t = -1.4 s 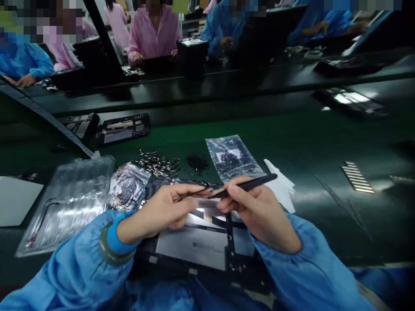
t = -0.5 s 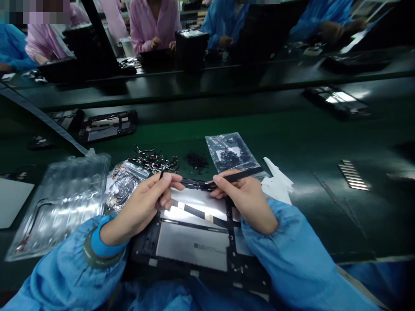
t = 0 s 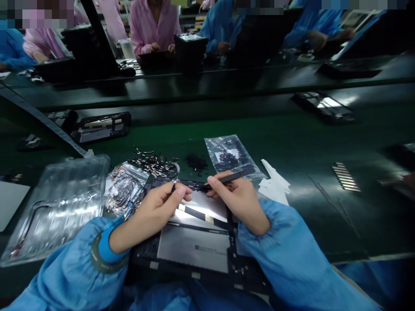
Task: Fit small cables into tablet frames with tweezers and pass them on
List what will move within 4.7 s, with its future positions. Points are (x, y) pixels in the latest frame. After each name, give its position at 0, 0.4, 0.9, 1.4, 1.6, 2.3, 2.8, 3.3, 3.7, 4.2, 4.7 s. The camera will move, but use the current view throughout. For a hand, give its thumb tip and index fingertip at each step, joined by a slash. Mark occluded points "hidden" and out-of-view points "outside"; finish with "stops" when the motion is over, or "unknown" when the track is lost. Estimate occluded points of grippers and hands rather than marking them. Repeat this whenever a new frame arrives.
black tweezers: (230, 178) (227, 185) (201, 226) (280, 186) (283, 191) (203, 213) hidden hidden hidden hidden (248, 223)
small black flex cable: (175, 187) (197, 196) (185, 201) (252, 172) (249, 177) (201, 190) (209, 198) (209, 198) (210, 197) (214, 198) (214, 198)
left hand: (184, 189)/(190, 195) (202, 204)/(200, 198) (179, 196)/(180, 203) (113, 186)/(113, 191) (111, 193)/(115, 200) (193, 199)/(194, 197) (191, 197)/(204, 194) (190, 199)/(203, 195) (190, 199)/(202, 195) (191, 198)/(202, 197) (196, 193)/(209, 190)
right hand: (211, 176)/(210, 183) (199, 182)/(201, 192) (192, 208)/(192, 222) (254, 179)/(252, 185) (251, 182)/(250, 183) (210, 202)/(203, 194) (235, 210)/(217, 201) (234, 207)/(218, 200) (232, 208)/(218, 200) (247, 213)/(229, 200) (244, 212)/(239, 200)

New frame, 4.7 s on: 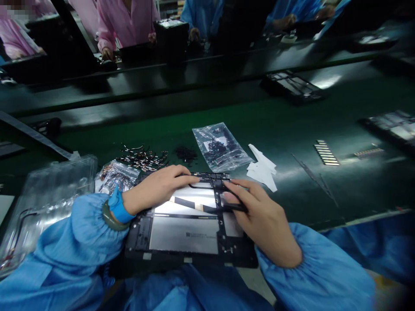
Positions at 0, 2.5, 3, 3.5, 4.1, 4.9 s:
black tweezers: (233, 206) (261, 214) (258, 212) (241, 192) (217, 165) (203, 170)
black tablet frame with screen: (189, 219) hidden (153, 175) (198, 225) (186, 220) (183, 221)
right hand: (229, 196)/(225, 186) (236, 218)/(235, 215) (234, 213)/(236, 213) unknown

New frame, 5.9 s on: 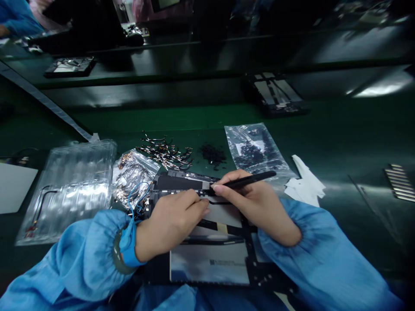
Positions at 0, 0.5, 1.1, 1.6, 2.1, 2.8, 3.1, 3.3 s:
black tweezers: (244, 181) (250, 187) (247, 186) (248, 186) (262, 171) (240, 173) (323, 184) (363, 205)
left hand: (206, 211)/(207, 204) (228, 226)/(222, 214) (229, 214)/(219, 212) (232, 216)/(218, 211) (205, 203)/(205, 187) (199, 212)/(209, 195) (203, 204)/(206, 186) (199, 205)/(206, 187)
right hand: (215, 185)/(218, 187) (234, 190)/(235, 192) (237, 188)/(235, 190) (236, 188)/(236, 192) (235, 173)/(238, 177) (215, 175)/(223, 183) (279, 176)/(277, 187) (318, 190)/(307, 199)

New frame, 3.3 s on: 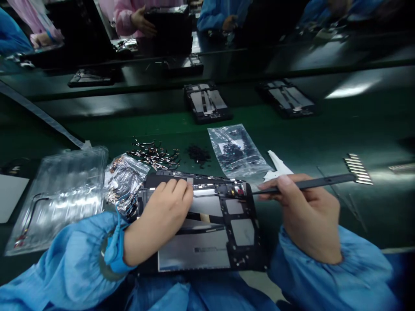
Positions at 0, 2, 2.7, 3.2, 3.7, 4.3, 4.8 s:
black tweezers: (305, 184) hidden (329, 180) (274, 171) (271, 169) (267, 170) (301, 181)
black tablet frame with screen: (198, 225) (106, 110) stops
black tablet frame with screen: (206, 102) (157, 96) (197, 231) (212, 221) (206, 220) stops
left hand: (184, 200)/(191, 183) (107, 161)/(121, 157) (144, 185)/(152, 182) (183, 175)/(181, 162) (200, 178)/(195, 172) (200, 179)/(194, 173) (205, 181)/(205, 171)
right hand: (274, 175)/(269, 184) (174, 85)/(178, 95) (335, 165)/(297, 175) (258, 168)/(257, 166) (253, 167)/(251, 162) (250, 167)/(249, 163) (280, 178)/(270, 175)

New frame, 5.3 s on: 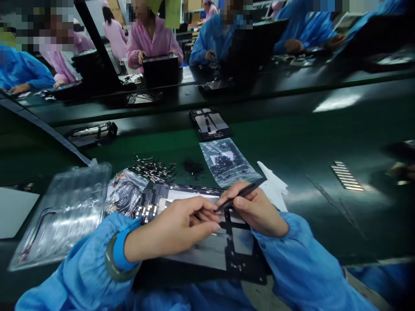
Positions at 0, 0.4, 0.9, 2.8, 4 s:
black tweezers: (241, 194) (240, 193) (216, 172) hidden (198, 257)
small black flex cable: hidden hidden hidden (97, 207) (135, 242)
left hand: (220, 226)/(220, 216) (206, 223)/(206, 199) (131, 208)/(131, 192) (98, 225)/(101, 227) (139, 233)/(143, 228)
right hand: (233, 200)/(228, 197) (233, 196)/(230, 194) (197, 176)/(204, 177) (161, 266)/(149, 254) (177, 232)/(174, 227)

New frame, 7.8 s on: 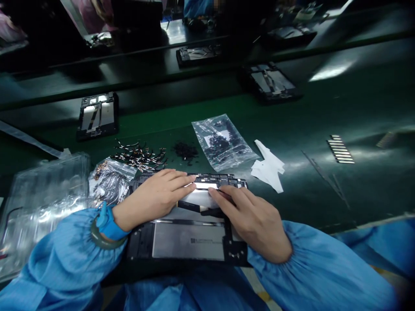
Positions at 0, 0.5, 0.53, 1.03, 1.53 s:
black tablet frame with screen: (189, 219) (189, 219) (189, 219) (194, 181) (146, 182)
left hand: (179, 192)/(196, 188) (183, 192)/(197, 184) (184, 192)/(198, 181) (155, 148)/(144, 135) (197, 188)/(165, 222)
right hand: (225, 197)/(211, 189) (247, 203)/(232, 189) (255, 204)/(237, 189) (253, 221)/(244, 217) (246, 217)/(241, 218)

